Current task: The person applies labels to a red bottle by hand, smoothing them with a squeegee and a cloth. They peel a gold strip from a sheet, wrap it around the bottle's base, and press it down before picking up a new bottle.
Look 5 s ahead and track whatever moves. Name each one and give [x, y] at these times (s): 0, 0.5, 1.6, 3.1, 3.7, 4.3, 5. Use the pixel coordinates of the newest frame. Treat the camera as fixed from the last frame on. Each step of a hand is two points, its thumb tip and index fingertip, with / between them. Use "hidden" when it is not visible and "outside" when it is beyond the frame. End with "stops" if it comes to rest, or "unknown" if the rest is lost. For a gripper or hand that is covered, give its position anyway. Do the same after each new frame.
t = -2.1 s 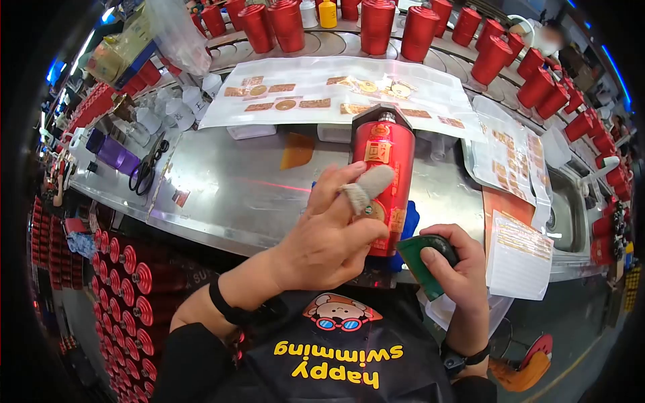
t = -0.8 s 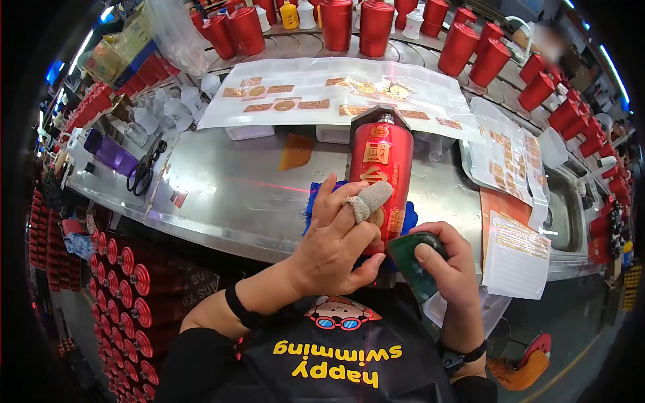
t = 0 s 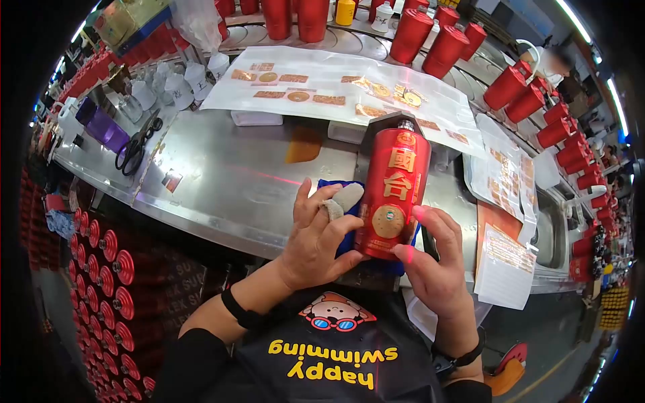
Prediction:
red bottle with gold labels: [393, 189] [395, 191] [396, 192] [405, 192] [407, 193] [400, 192] [398, 193]
green squeegee: [428, 242] [434, 242] [444, 238] [421, 267] [425, 268] [427, 269] [407, 257]
left hand: [364, 254]/[357, 220] [371, 258]/[363, 221] [371, 244]/[365, 194] [392, 246]/[398, 177] [380, 257]/[394, 219] [389, 268]/[409, 267] [368, 252]/[366, 204]
right hand: [402, 255]/[402, 248] [410, 259]/[412, 250] [428, 249]/[428, 241] [428, 256]/[421, 234] [432, 256]/[427, 235] [434, 257]/[430, 236] [414, 273]/[416, 260]

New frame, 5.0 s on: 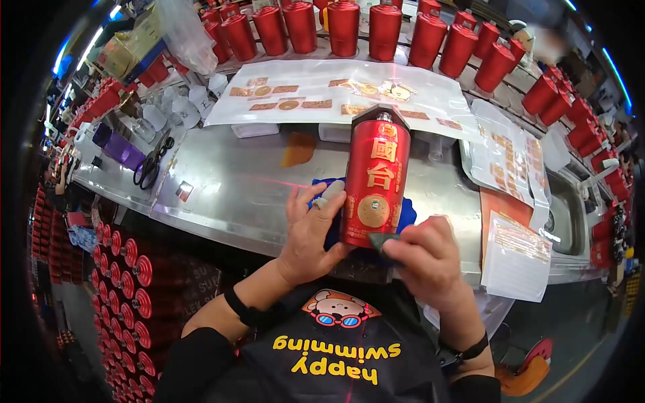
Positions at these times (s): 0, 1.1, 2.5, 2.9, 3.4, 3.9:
green squeegee: [386, 243] [416, 231] [386, 251] [386, 230] [380, 179] [411, 209]
left hand: [354, 242]/[343, 194] [375, 265]/[397, 258] [360, 243]/[339, 181] [365, 244]/[343, 176] [365, 244]/[345, 178] [380, 198]/[348, 152]
right hand: [399, 260]/[391, 244] [420, 217]/[420, 215] [381, 278]/[371, 261] [388, 241]/[386, 220] [380, 179]/[396, 171] [410, 193]/[412, 194]

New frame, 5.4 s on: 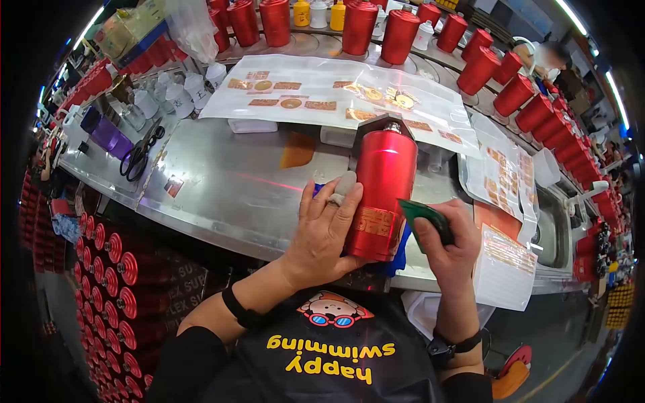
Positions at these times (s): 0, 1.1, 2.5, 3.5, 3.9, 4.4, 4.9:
green squeegee: [423, 220] [401, 261] [419, 251] [427, 251] [478, 259] hidden hidden
right hand: [411, 228]/[421, 214] [409, 272]/[405, 258] [409, 256]/[421, 242] [429, 244]/[430, 242] [481, 255]/[489, 237] [514, 260]/[513, 248] [516, 246]/[513, 237]

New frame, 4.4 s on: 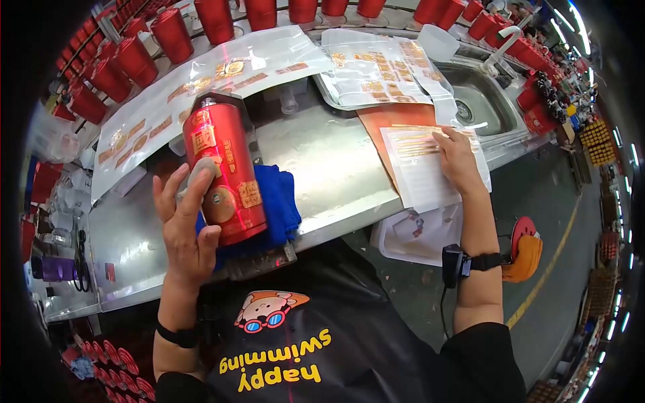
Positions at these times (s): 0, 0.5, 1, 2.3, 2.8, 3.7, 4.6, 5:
red bottle with gold labels: [224, 171] [225, 172] [224, 171] [223, 172] [223, 172] [223, 172] [193, 187] [204, 179]
green squeegee: hidden hidden hidden hidden hidden hidden [246, 209] [271, 195]
thin gold strip: [418, 128] [412, 126] [408, 126] [438, 143] [446, 166] [437, 196] [224, 267] [231, 244]
left hand: [220, 227]/[205, 170] [227, 239]/[204, 181] [229, 240]/[204, 185] [431, 164]/[422, 173] [437, 143]/[434, 148] [408, 193]/[403, 183] [237, 273]/[224, 211] [217, 249]/[212, 243]
right hand: [443, 146]/[434, 134] [438, 130]/[429, 124] [432, 131]/[427, 124] [444, 130]/[444, 128] [456, 146]/[456, 144] [464, 187]/[466, 187] [246, 258]/[233, 254] [262, 234]/[268, 227]

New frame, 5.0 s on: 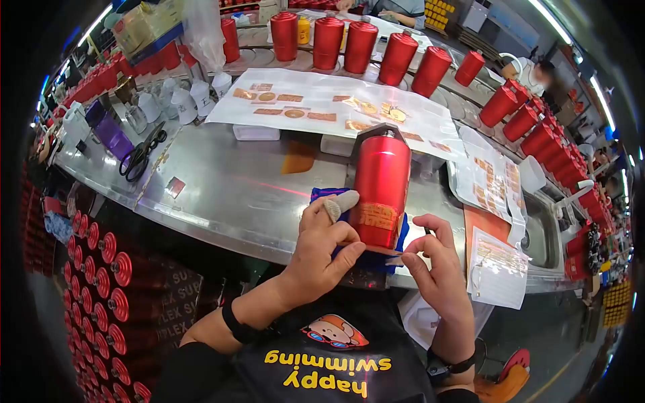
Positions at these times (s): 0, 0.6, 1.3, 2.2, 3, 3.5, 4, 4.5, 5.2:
green squeegee: [428, 235] [435, 235] hidden hidden [434, 253] stops
thin gold strip: [382, 251] [379, 247] [389, 250] [391, 252] [399, 253] [403, 254] [398, 253] stops
left hand: [361, 248]/[354, 240] [351, 243]/[345, 238] [360, 241]/[343, 218] [345, 232]/[335, 217] [368, 273]/[379, 268] [375, 267]/[383, 266] [367, 267]/[374, 263] stops
right hand: [404, 257]/[410, 255] [409, 253]/[416, 254] [419, 257]/[425, 259] [422, 258]/[427, 259] [420, 260]/[423, 263] [419, 261]/[423, 261] [420, 258]/[424, 258] [416, 258]/[421, 259] [415, 257]/[419, 258]

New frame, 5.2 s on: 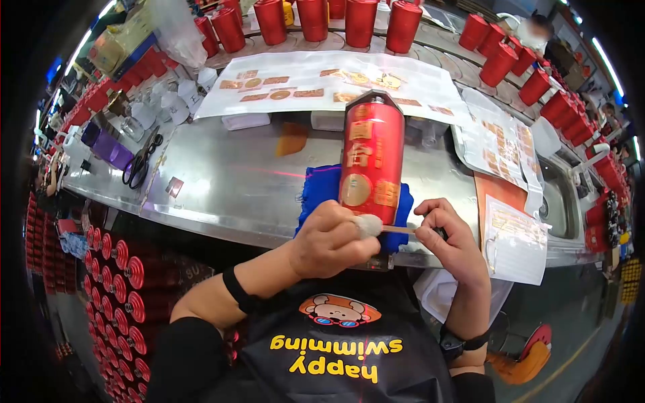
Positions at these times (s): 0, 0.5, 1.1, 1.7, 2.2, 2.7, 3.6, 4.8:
green squeegee: [438, 232] [440, 234] [437, 232] [434, 231] [427, 231] [424, 231] [424, 232] [406, 248]
thin gold strip: [395, 230] [396, 230] [392, 230] [396, 230] [392, 230] [388, 229] [378, 228] [359, 224]
left hand: [365, 245]/[372, 244] [367, 246]/[374, 242] [367, 245]/[374, 241] [370, 249]/[380, 248] [370, 248]/[378, 246] [368, 249]/[376, 246] [375, 228]/[376, 196] [372, 221]/[355, 172]
right hand: [417, 234]/[423, 235] [418, 236]/[423, 237] [416, 234]/[423, 237] [411, 232]/[419, 235] [404, 234]/[411, 235] [399, 232]/[405, 231] [397, 234]/[404, 233] [408, 230]/[400, 215]

